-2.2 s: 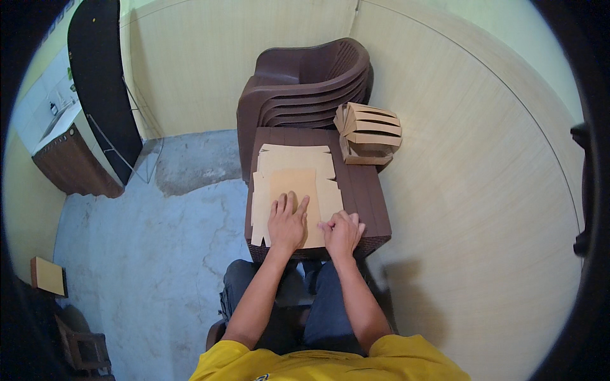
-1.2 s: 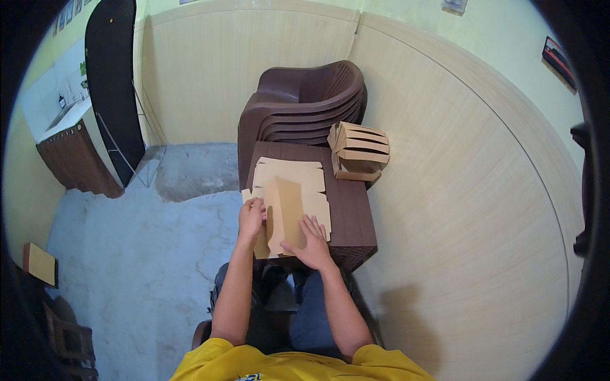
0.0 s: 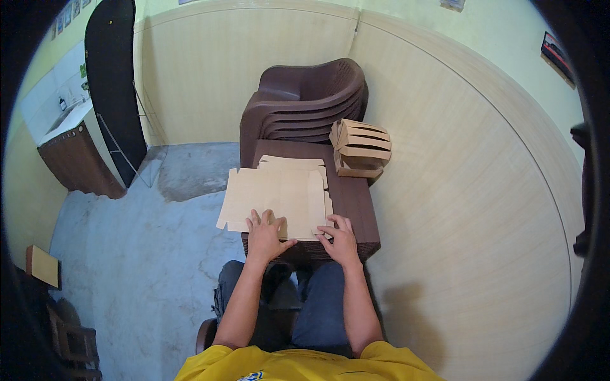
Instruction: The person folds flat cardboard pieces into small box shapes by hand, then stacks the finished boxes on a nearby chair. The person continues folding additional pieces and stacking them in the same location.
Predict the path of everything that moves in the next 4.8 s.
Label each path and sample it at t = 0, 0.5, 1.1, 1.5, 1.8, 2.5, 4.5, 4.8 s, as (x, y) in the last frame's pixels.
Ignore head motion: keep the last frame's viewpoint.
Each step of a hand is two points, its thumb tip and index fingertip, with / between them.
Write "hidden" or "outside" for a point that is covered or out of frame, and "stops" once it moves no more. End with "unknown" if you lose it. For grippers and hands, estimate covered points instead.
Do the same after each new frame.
brown die-cut cardboard box blank: (276, 202) (274, 199) (272, 202) (272, 203) (285, 194) (294, 193) stops
left hand: (294, 243)/(283, 220) (311, 225)/(311, 214) (309, 223)/(308, 216) (309, 221)/(311, 209) (310, 226)/(307, 222) (315, 228)/(320, 217) (312, 218)/(309, 202) (311, 217)/(311, 208)
right hand: (322, 235)/(321, 228) (318, 220)/(322, 210) (312, 224)/(327, 200) (322, 224)/(331, 203) (334, 218)/(341, 205) (328, 223)/(335, 217) (316, 219)/(316, 213) (317, 218)/(324, 218)

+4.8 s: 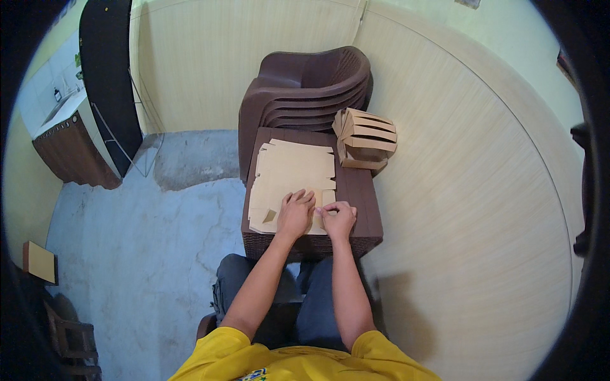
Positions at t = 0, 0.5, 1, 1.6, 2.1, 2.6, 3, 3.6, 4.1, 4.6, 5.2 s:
brown die-cut cardboard box blank: (294, 186) (293, 184) (291, 185) (276, 181) (266, 192) (270, 196) (270, 196) (256, 199) (255, 215) (259, 216) (265, 216)
left hand: (313, 208)/(313, 200) (314, 208)/(315, 199) (313, 207)/(313, 196) (257, 222)/(270, 204) (288, 234)/(280, 214) (290, 229)/(282, 217) (289, 226)/(281, 218) (279, 209)/(283, 191) (283, 204)/(280, 205) (281, 210)/(282, 202) (285, 204)/(274, 179)
right hand: (319, 210)/(327, 210) (320, 195)/(332, 200) (333, 190)/(337, 201) (304, 214)/(308, 203) (310, 219)/(308, 203) (309, 231)/(305, 218) (301, 231)/(303, 216) (303, 204)/(310, 197) (291, 210)/(311, 184) (292, 197)/(306, 195) (305, 207)/(311, 208)

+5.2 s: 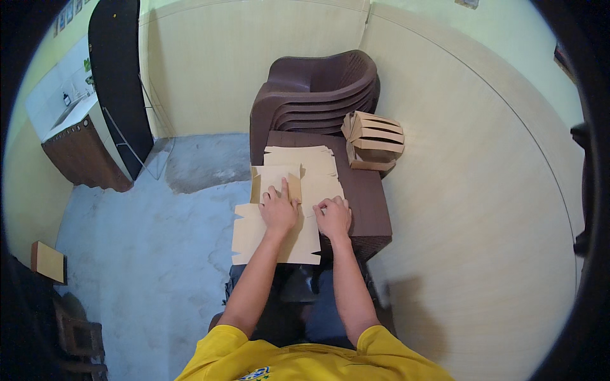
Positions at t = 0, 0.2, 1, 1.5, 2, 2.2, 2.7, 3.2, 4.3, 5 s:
brown die-cut cardboard box blank: (276, 216) (283, 216) (284, 216) (284, 215) (284, 215) (285, 214) (300, 201) (297, 197) stops
left hand: (296, 205)/(286, 181) (297, 211)/(287, 182) (301, 206)/(294, 190) (302, 206)/(294, 189) (304, 206)/(295, 190) (303, 204)/(294, 188) (275, 204)/(278, 184) (289, 234)/(283, 212) (304, 213)/(288, 202) (318, 226)/(315, 216)
right hand: (316, 208)/(322, 209) (322, 204)/(323, 204) (315, 199)/(317, 196) (309, 209)/(314, 201) (308, 201)/(320, 202) (308, 212)/(318, 207) (306, 210)/(324, 194) (315, 207)/(309, 184) (301, 219)/(308, 193) (330, 229)/(329, 216)

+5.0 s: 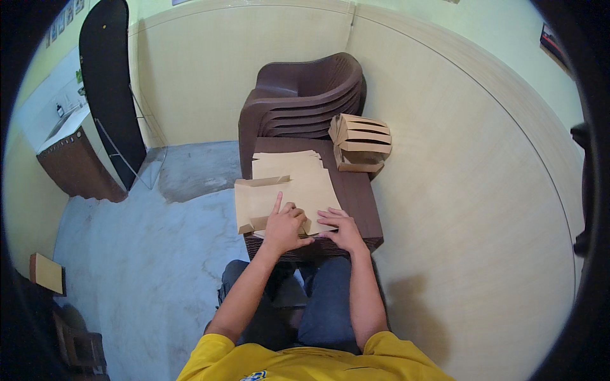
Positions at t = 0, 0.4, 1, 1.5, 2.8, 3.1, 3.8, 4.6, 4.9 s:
brown die-cut cardboard box blank: (289, 201) (287, 201) (285, 200) (286, 202) (280, 195) (278, 196) (274, 201) (268, 206) (268, 205)
right hand: (320, 233)/(318, 221) (319, 221)/(321, 215) (313, 224)/(338, 199) (320, 222)/(340, 196) (324, 209)/(333, 209) (319, 202)/(328, 200) (318, 202)/(325, 195) (309, 189)/(310, 187) (308, 196)/(309, 192)

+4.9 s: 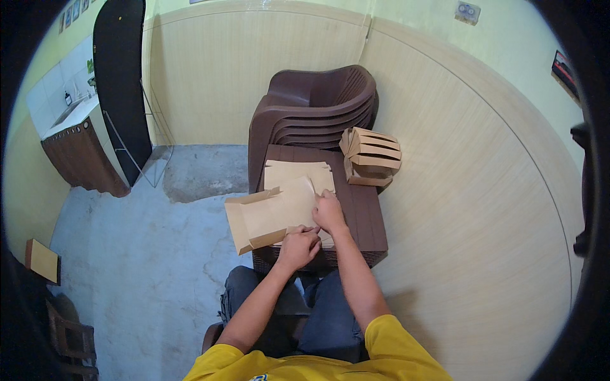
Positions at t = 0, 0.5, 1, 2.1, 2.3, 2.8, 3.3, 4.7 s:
left hand: (319, 244)/(317, 235) (316, 243)/(312, 242) (304, 192)/(311, 178) (302, 208)/(306, 200) (302, 208)/(305, 200) (302, 207)/(305, 199) (324, 227)/(321, 205) (325, 231)/(320, 224)
right hand: (316, 207)/(317, 202) (307, 216)/(316, 192) (294, 219)/(308, 196) (301, 222)/(314, 195) (297, 213)/(309, 184) (330, 253)/(340, 223) (334, 226)/(336, 217) (324, 230)/(331, 222)

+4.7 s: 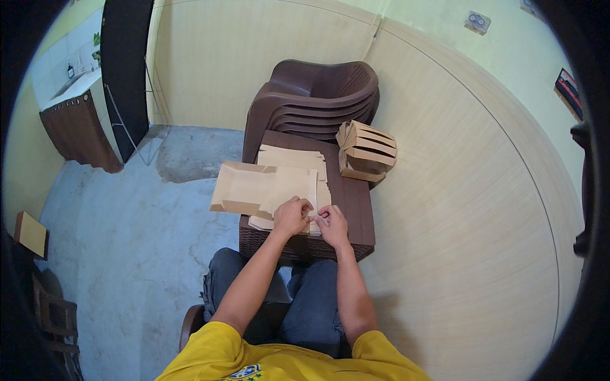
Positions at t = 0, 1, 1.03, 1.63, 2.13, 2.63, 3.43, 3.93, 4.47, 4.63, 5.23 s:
brown die-cut cardboard box blank: (268, 191) (295, 188) (297, 189) (297, 185) stops
left hand: (314, 219)/(309, 213) (296, 220)/(301, 216) (293, 219)/(298, 216) (317, 223)/(322, 214) (321, 227)/(321, 210) (322, 229)/(324, 214) (318, 202)/(321, 188) (320, 201)/(321, 191) (320, 201)/(319, 192) (319, 200)/(319, 190) (275, 225)/(259, 202)
right hand: (313, 219)/(321, 212) (334, 223)/(343, 211) (333, 223)/(342, 211) (330, 220)/(332, 212) (328, 225)/(338, 212) (323, 233)/(338, 213) (325, 202)/(327, 197) (327, 207)/(331, 205) (324, 189)/(332, 194) (323, 193)/(330, 194) (325, 216)/(329, 204)

